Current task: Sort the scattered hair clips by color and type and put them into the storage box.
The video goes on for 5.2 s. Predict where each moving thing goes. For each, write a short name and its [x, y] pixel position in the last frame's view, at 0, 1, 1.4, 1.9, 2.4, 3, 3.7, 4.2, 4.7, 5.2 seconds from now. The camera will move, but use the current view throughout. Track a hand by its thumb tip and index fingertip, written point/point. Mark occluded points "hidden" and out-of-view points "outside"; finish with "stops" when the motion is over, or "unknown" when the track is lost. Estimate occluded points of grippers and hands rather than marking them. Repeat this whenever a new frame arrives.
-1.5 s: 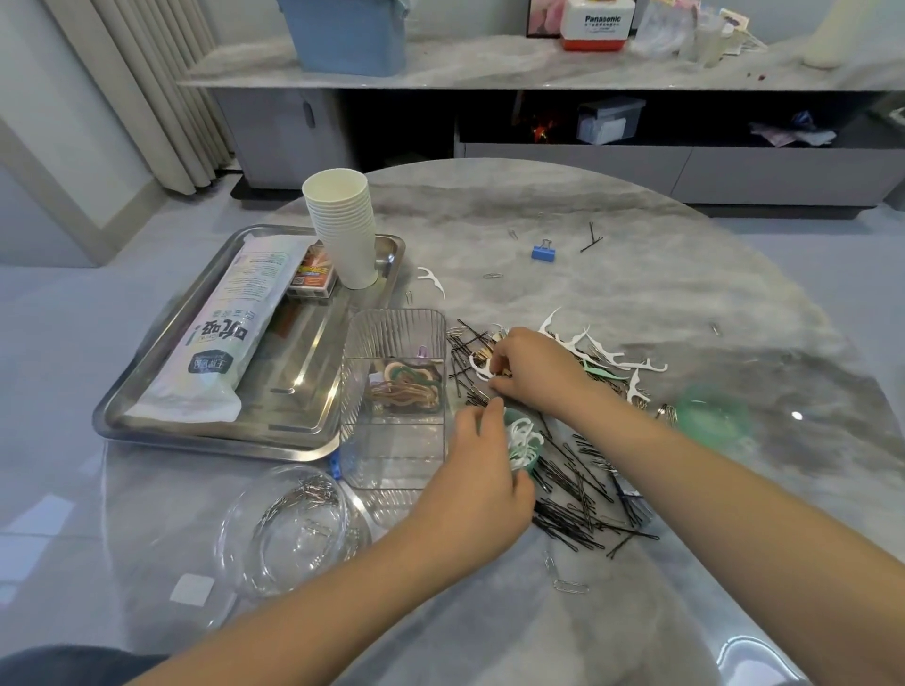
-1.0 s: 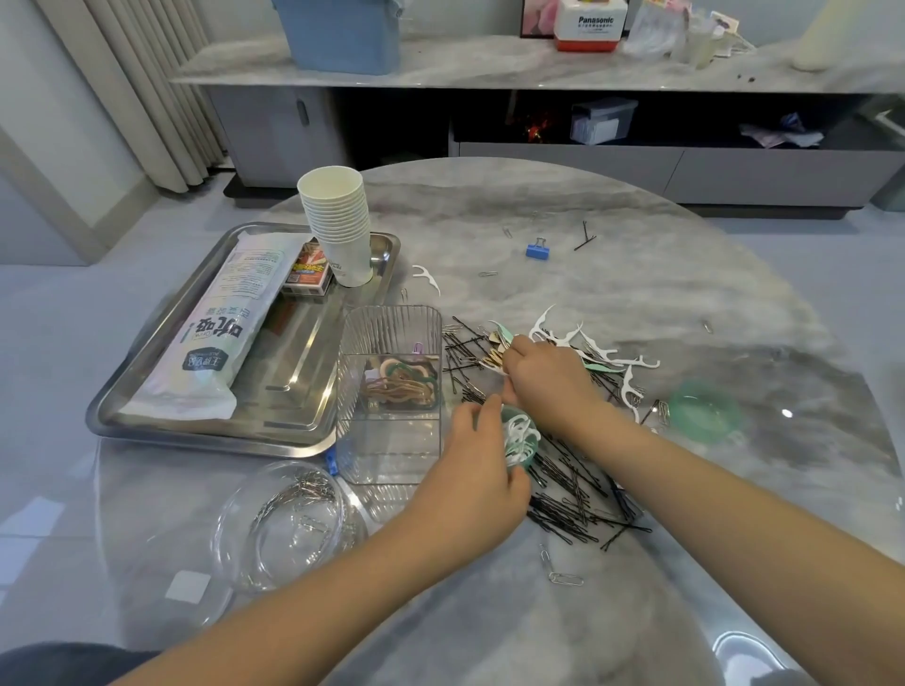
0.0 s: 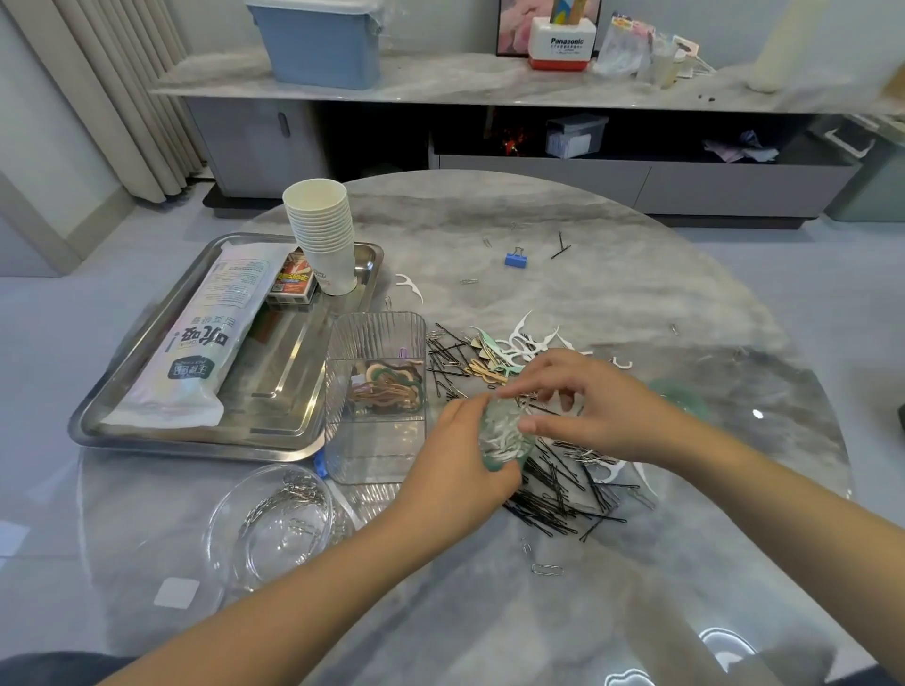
green translucent floss pick container: [502, 436] [503, 425] [497, 426] [493, 422] [486, 423] [487, 402] [486, 403] [497, 424] [522, 464] [528, 510]
white floss pick: hidden [526, 333] [507, 396] [502, 402] [493, 426] hidden hidden hidden hidden hidden
bunch of white floss picks: hidden hidden hidden hidden hidden hidden hidden [567, 365] [581, 400] [550, 449]
left hand: [520, 451]/[507, 383] [518, 445]/[494, 369] [517, 445]/[497, 371] [516, 444]/[496, 364] [507, 442]/[486, 369] [508, 425]/[485, 356] [506, 430]/[485, 362] [515, 438]/[494, 365] [538, 464]/[517, 385] [541, 405]/[553, 413]
right hand: [510, 419]/[492, 392] [517, 345]/[527, 336] [513, 379]/[485, 358] [481, 362]/[474, 380] [497, 419]/[483, 418] [510, 365]/[511, 365] [516, 354]/[505, 343] [550, 347]/[546, 347] [575, 378]/[566, 389] [539, 431]/[529, 439]

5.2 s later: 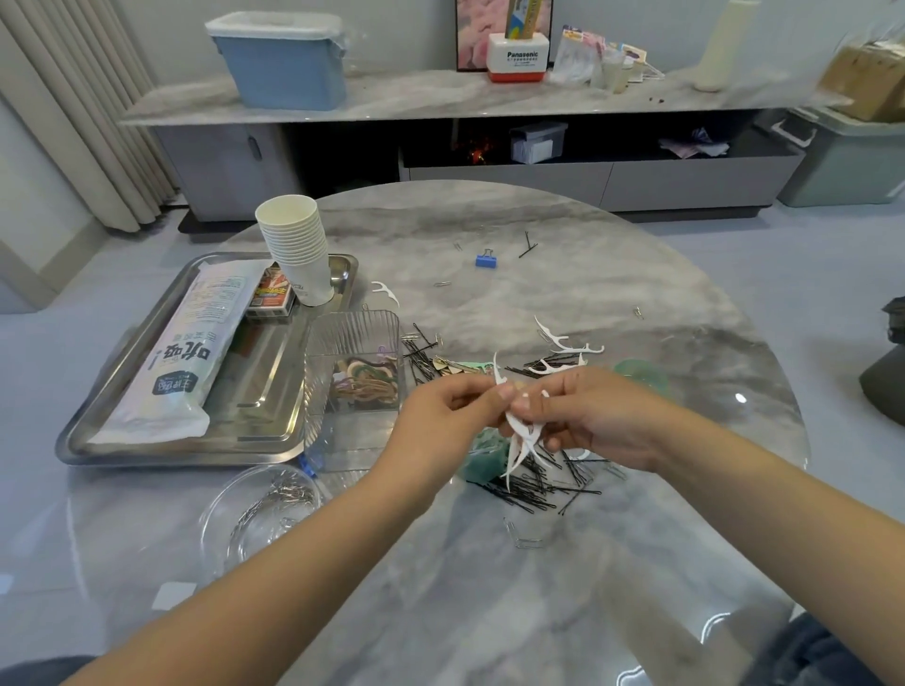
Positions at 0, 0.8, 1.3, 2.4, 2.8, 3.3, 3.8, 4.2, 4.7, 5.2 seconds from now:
bunch of white floss picks: [519, 424] [523, 426] [549, 438] [519, 429] [516, 425] [511, 427] [516, 413] [527, 420] [506, 397] [495, 375]
left hand: [509, 384]/[519, 390] [479, 386]/[485, 386] [490, 380]/[495, 368] [486, 406]/[495, 396] [496, 419]/[503, 412] [507, 427]/[512, 412] [511, 417]/[523, 412] [524, 441]/[528, 433] [497, 401]/[519, 397] [478, 383]/[472, 321]
right hand: [508, 408]/[500, 418] [508, 436]/[513, 443] [522, 440]/[526, 450] [516, 407]/[501, 426] [517, 384]/[516, 385] [513, 398]/[501, 378] [522, 388]/[506, 378] [528, 404]/[513, 377] [512, 370]/[492, 362] [499, 367]/[485, 361]

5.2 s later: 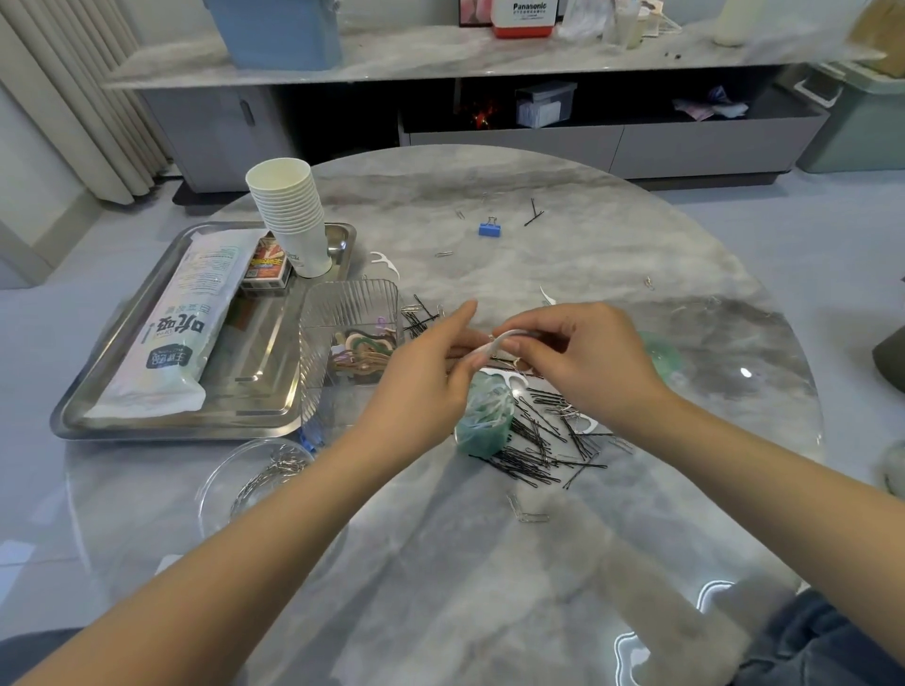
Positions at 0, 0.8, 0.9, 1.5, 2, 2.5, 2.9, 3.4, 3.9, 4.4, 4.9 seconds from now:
green translucent floss pick container: [484, 421] [487, 424] [486, 422] [503, 409] [510, 395] [515, 394] [511, 393] [519, 400] [529, 392] [540, 400] [538, 402]
bunch of white floss picks: [498, 347] [485, 396] hidden hidden hidden hidden hidden hidden hidden hidden hidden
white floss pick: hidden hidden hidden [580, 386] [584, 409] [583, 373] [569, 348] [540, 360] hidden hidden hidden
left hand: [480, 355]/[474, 290] [502, 412]/[498, 360] [508, 410]/[491, 345] [511, 428]/[493, 341] [517, 416]/[497, 328] [522, 419]/[501, 329] [519, 417]/[496, 325] [524, 436]/[505, 328] [529, 420]/[526, 322] [529, 422]/[533, 351] [527, 422]/[534, 353]
right hand: [502, 338]/[488, 331] [492, 391]/[477, 384] [494, 390]/[478, 381] [602, 379]/[575, 368] [592, 412]/[584, 396] [576, 376]/[573, 372] [566, 342]/[555, 344] [548, 352]/[539, 352] [575, 329]/[555, 322] [621, 413]/[643, 417] [630, 437]/[645, 429]

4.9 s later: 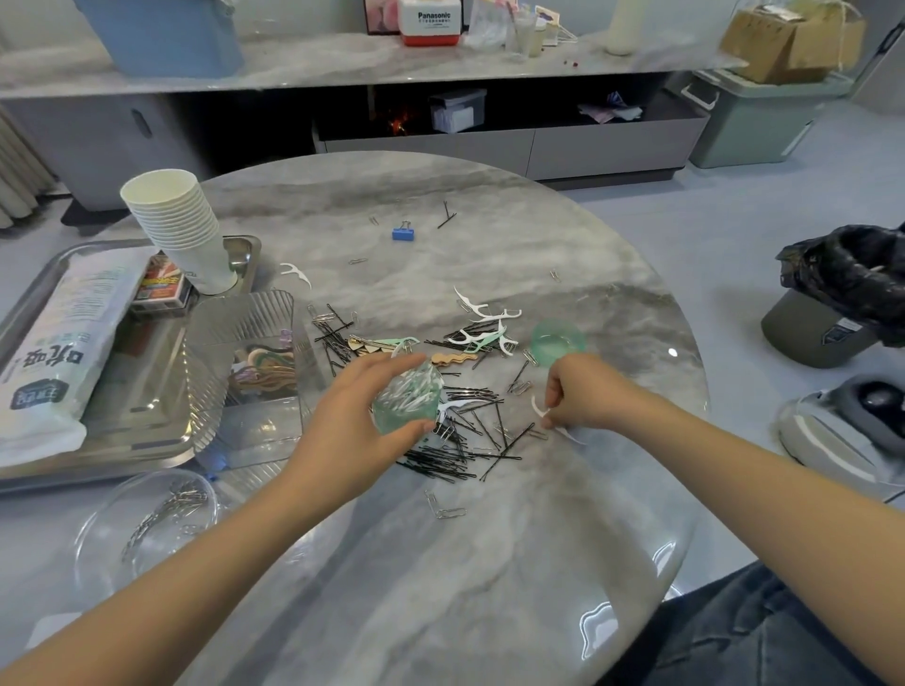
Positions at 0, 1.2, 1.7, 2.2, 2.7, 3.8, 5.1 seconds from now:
green translucent floss pick container: [407, 397] [416, 410] [411, 395] [391, 386] [407, 393] [401, 389] [398, 412]
white floss pick: [553, 421] [422, 370] hidden hidden hidden hidden hidden
white floss pick: [455, 406] hidden hidden [437, 413] [464, 333] hidden hidden
left hand: [433, 419]/[432, 351] [443, 436]/[424, 336] [442, 420]/[422, 339] [417, 398]/[396, 310] [430, 422]/[384, 305] [421, 410]/[395, 327] [419, 434]/[366, 331]
right hand: [543, 423]/[556, 413] [424, 376]/[419, 374] [453, 329]/[440, 330] [446, 405]/[441, 395] [477, 341]/[464, 332] [435, 307]/[405, 292] [434, 330]/[424, 331]

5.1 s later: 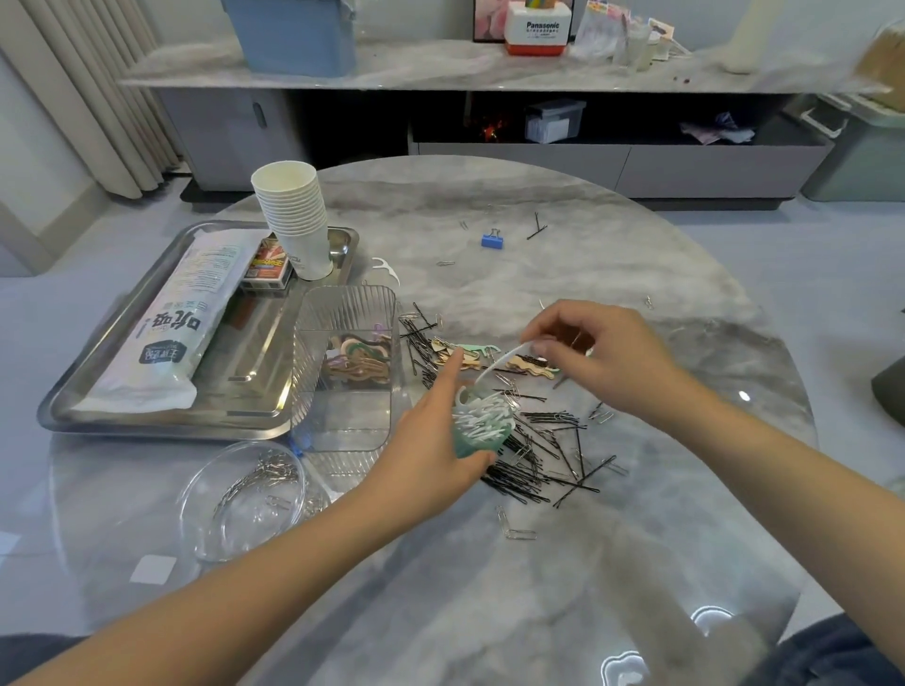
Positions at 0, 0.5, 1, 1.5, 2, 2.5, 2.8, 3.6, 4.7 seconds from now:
green translucent floss pick container: [482, 423] [485, 427] [473, 403] [468, 394] [475, 404] [487, 407] [484, 403] [482, 398] [480, 406]
white floss pick: [503, 361] [482, 401] hidden hidden hidden hidden hidden hidden hidden
mint green floss pick: [478, 349] [478, 349] [478, 349] [466, 346] [511, 328] [482, 374] hidden hidden hidden
white floss pick: [588, 335] [588, 335] [588, 335] [588, 335] hidden hidden hidden [586, 341] [484, 388]
left hand: [500, 448]/[461, 337] [502, 446]/[470, 343] [489, 418]/[478, 344] [486, 412]/[466, 334] [496, 429]/[456, 328] [507, 436]/[469, 327] [504, 428]/[482, 323] [501, 421]/[471, 321] [502, 430]/[464, 323]
right hand: [530, 345]/[522, 345] [489, 387]/[461, 379] [481, 337]/[475, 338] [485, 347]/[494, 355] [513, 326]/[509, 324] [493, 377]/[479, 364] [489, 368]/[480, 362] [599, 340]/[590, 339] [481, 386]/[468, 381]

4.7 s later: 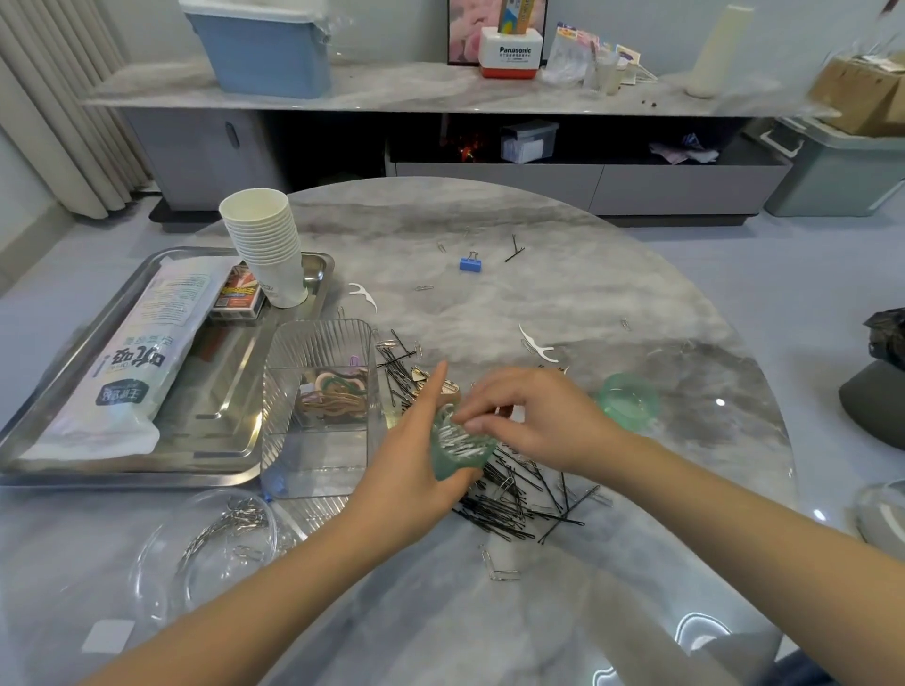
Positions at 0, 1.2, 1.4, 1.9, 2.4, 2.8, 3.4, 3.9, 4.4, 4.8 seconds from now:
white floss pick: hidden [562, 367] [525, 350] [468, 404] hidden hidden hidden hidden hidden hidden
mint green floss pick: hidden [517, 415] [517, 415] [517, 415] [517, 415] [517, 415] [526, 406] [529, 407] [523, 401] [512, 372]
left hand: [483, 466]/[443, 357] [487, 463]/[442, 348] [486, 465]/[439, 349] [483, 466]/[440, 354] [480, 455]/[466, 357] [484, 453]/[452, 351] [484, 453]/[445, 346] stops
right hand: [461, 423]/[448, 418] [562, 356]/[542, 356] [509, 354]/[497, 351] [475, 400]/[455, 384] [486, 369]/[464, 342] [523, 413]/[529, 398] [552, 403]/[555, 407] [537, 417]/[541, 412] [523, 410]/[529, 396] [509, 370]/[503, 357]

